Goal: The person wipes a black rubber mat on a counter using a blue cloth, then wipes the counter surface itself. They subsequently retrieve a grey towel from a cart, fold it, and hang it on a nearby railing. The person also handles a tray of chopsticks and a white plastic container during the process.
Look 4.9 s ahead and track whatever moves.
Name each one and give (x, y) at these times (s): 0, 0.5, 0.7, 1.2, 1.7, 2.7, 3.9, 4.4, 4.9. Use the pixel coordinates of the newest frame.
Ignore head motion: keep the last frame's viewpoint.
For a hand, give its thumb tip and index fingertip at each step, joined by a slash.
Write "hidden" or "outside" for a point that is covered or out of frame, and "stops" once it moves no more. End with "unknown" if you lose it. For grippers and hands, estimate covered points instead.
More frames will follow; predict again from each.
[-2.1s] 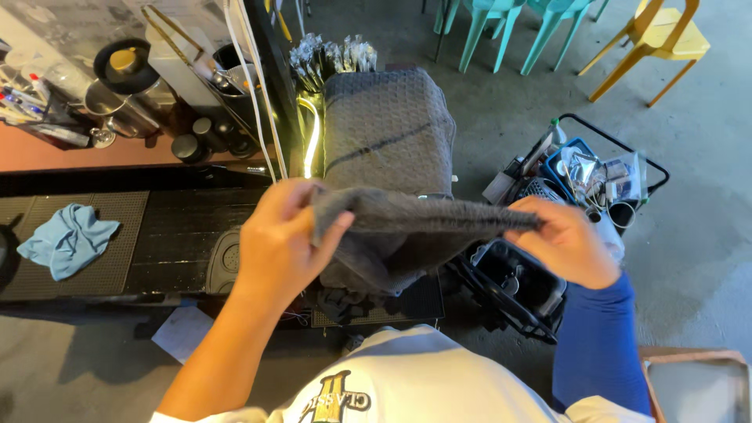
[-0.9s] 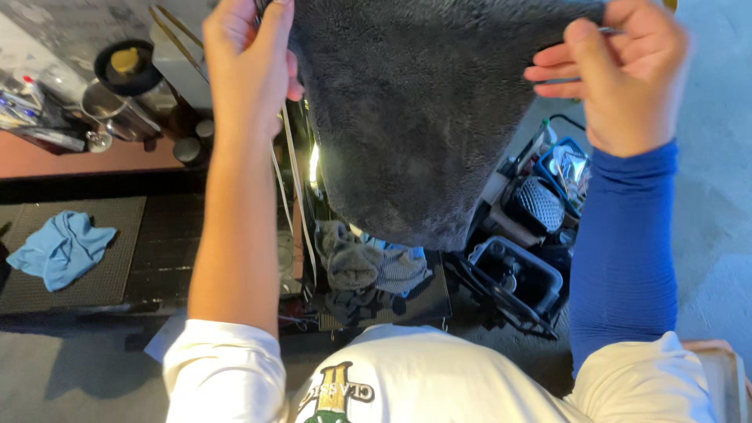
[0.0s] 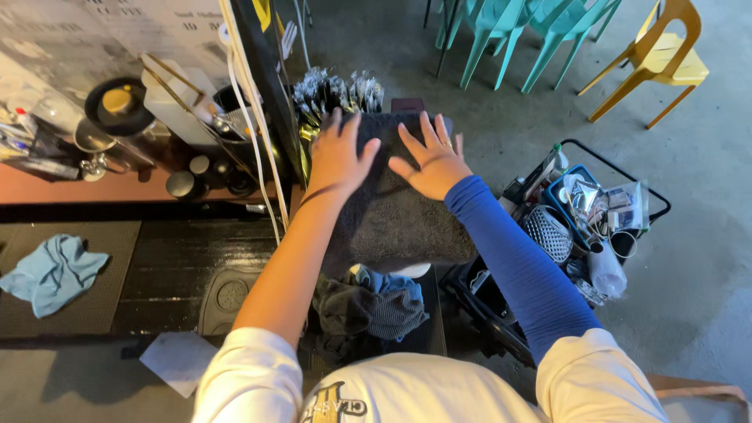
grey waffle-weave cloth: (397, 311) (397, 311) (384, 297) (369, 295) (425, 297) outside (374, 405) (376, 397) outside
left hand: (376, 142)/(358, 112) (381, 229)/(372, 188) (361, 304)/(356, 280) (312, 294)/(303, 285) (338, 368)/(330, 327) (347, 385)/(385, 417) (329, 416)/(331, 419) (293, 387)/(292, 382) outside
right hand: (396, 158)/(408, 120) (406, 210)/(404, 171) (403, 288)/(400, 275) (410, 301)/(410, 293) (403, 307)/(399, 300) outside outside outside outside

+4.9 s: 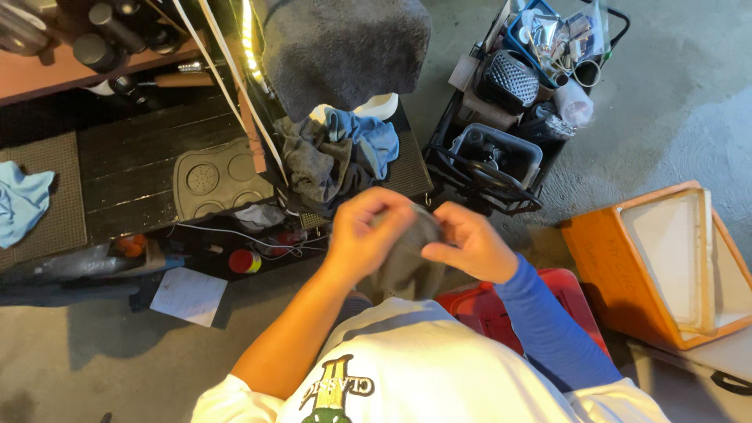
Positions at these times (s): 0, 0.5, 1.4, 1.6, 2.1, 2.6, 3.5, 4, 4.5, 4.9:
grey waffle-weave cloth: (405, 258) (366, 209) (424, 244) (430, 224) (427, 242) hidden hidden hidden hidden hidden
grey plush towel: (311, 159) (311, 159) (311, 159) (311, 159) (311, 159) (311, 159) (262, 115) (249, 227) (241, 228) (308, 213)
left hand: (405, 212)/(405, 207) (285, 181)/(285, 181) (421, 218)/(423, 225) (430, 205)/(431, 211) (429, 216)/(430, 224) (337, 198)/(327, 181) (165, 103)/(167, 101) (93, 196)/(92, 204) (166, 299)/(156, 271) (139, 276)/(138, 267)
right hand: (428, 247)/(429, 236) (484, 202)/(483, 189) (434, 217)/(434, 217) (439, 202)/(439, 204) (435, 204)/(436, 210) (399, 174)/(400, 162) (347, 160)/(347, 148) (304, 152)/(302, 158) (306, 114)/(300, 124) (423, 115)/(412, 122)

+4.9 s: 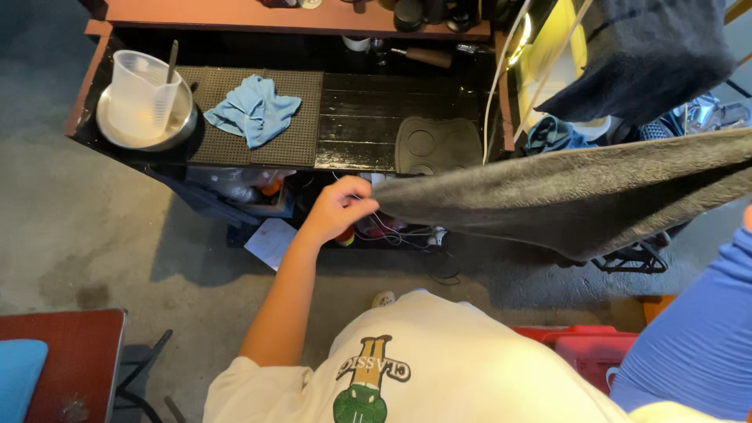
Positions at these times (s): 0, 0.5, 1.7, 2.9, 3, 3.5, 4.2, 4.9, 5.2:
grey plush towel: (576, 200) (531, 224) outside hidden hidden hidden hidden hidden hidden
black cloth: (553, 189) (553, 189) (553, 189) (553, 189) (553, 189) (553, 189) (553, 189) (553, 189) (559, 242)
left hand: (371, 206)/(368, 199) (381, 188)/(382, 182) outside unknown
right hand: outside (719, 183)/(703, 192) outside unknown

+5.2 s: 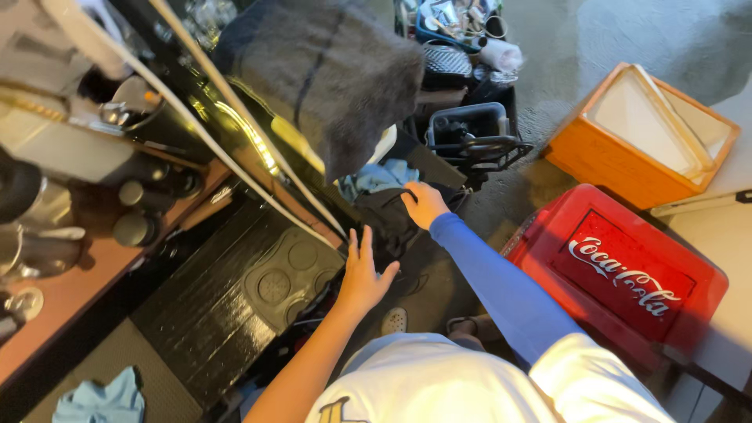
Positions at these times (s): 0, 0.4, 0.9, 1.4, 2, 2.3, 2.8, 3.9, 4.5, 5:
black cloth: (388, 214) (492, 221) outside outside outside outside outside hidden hidden hidden
blue cloth: (380, 179) (528, 192) outside outside outside hidden outside outside hidden hidden
left hand: (397, 263)/(365, 227) (469, 218)/(478, 205) outside outside outside outside outside unknown
right hand: (402, 195)/(404, 185) (539, 233)/(522, 230) outside outside outside unknown

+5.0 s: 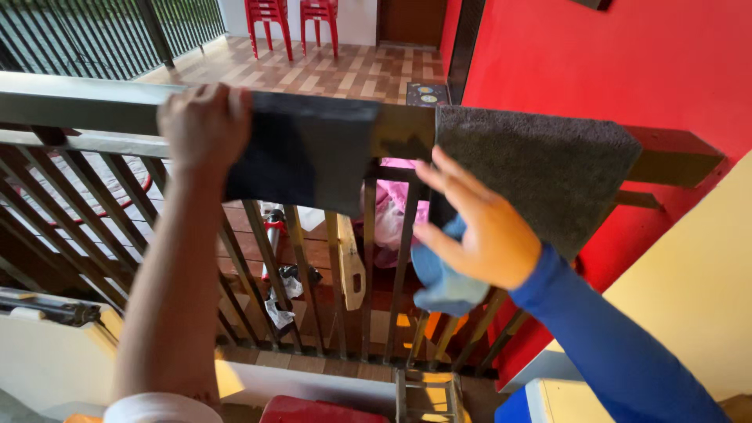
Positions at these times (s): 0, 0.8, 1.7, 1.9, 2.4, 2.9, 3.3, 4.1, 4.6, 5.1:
black cloth: (300, 153) (166, 138) stops
blue cloth: (447, 276) (456, 313) (387, 370) (405, 386) (396, 305) (392, 319) (395, 303) (306, 243) (324, 212) (308, 189)
left hand: (240, 88)/(222, 99) (324, 195)/(332, 171) (422, 326)/(445, 304) (398, 336)/(426, 304) (337, 264)/(329, 241) (405, 216)/(411, 208) (356, 311)/(355, 292) (175, 171)/(198, 169) (218, 160)/(216, 133) (147, 120)/(162, 133)
right hand: (420, 229)/(422, 166) (452, 258)/(450, 245) (431, 320)/(411, 276) (431, 345)/(412, 325) (471, 258)/(477, 255) (405, 238)/(402, 226) (431, 195)/(440, 199) (455, 153)/(453, 148) (486, 130)/(491, 120) (474, 114)/(476, 128)

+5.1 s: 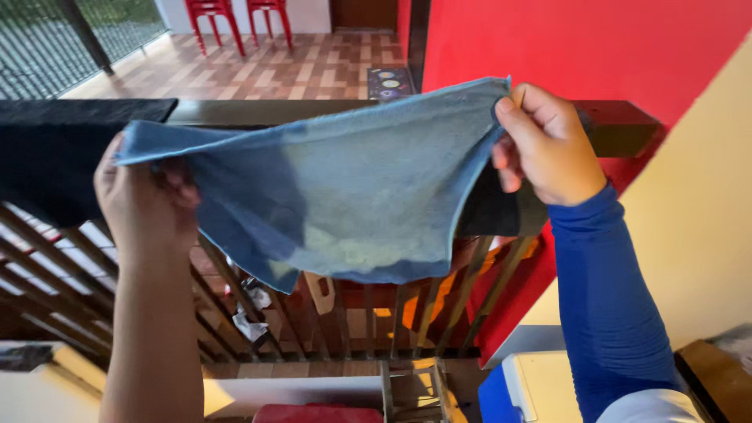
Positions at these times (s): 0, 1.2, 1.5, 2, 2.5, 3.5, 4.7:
blue cloth: (341, 194) (288, 120) (288, 120) hidden hidden hidden hidden
left hand: (144, 126)/(162, 139) (515, 323)/(494, 216) (715, 372)/(725, 284) outside unknown
right hand: (508, 99)/(510, 115) (495, 348)/(492, 247) (728, 395)/(742, 300) unknown

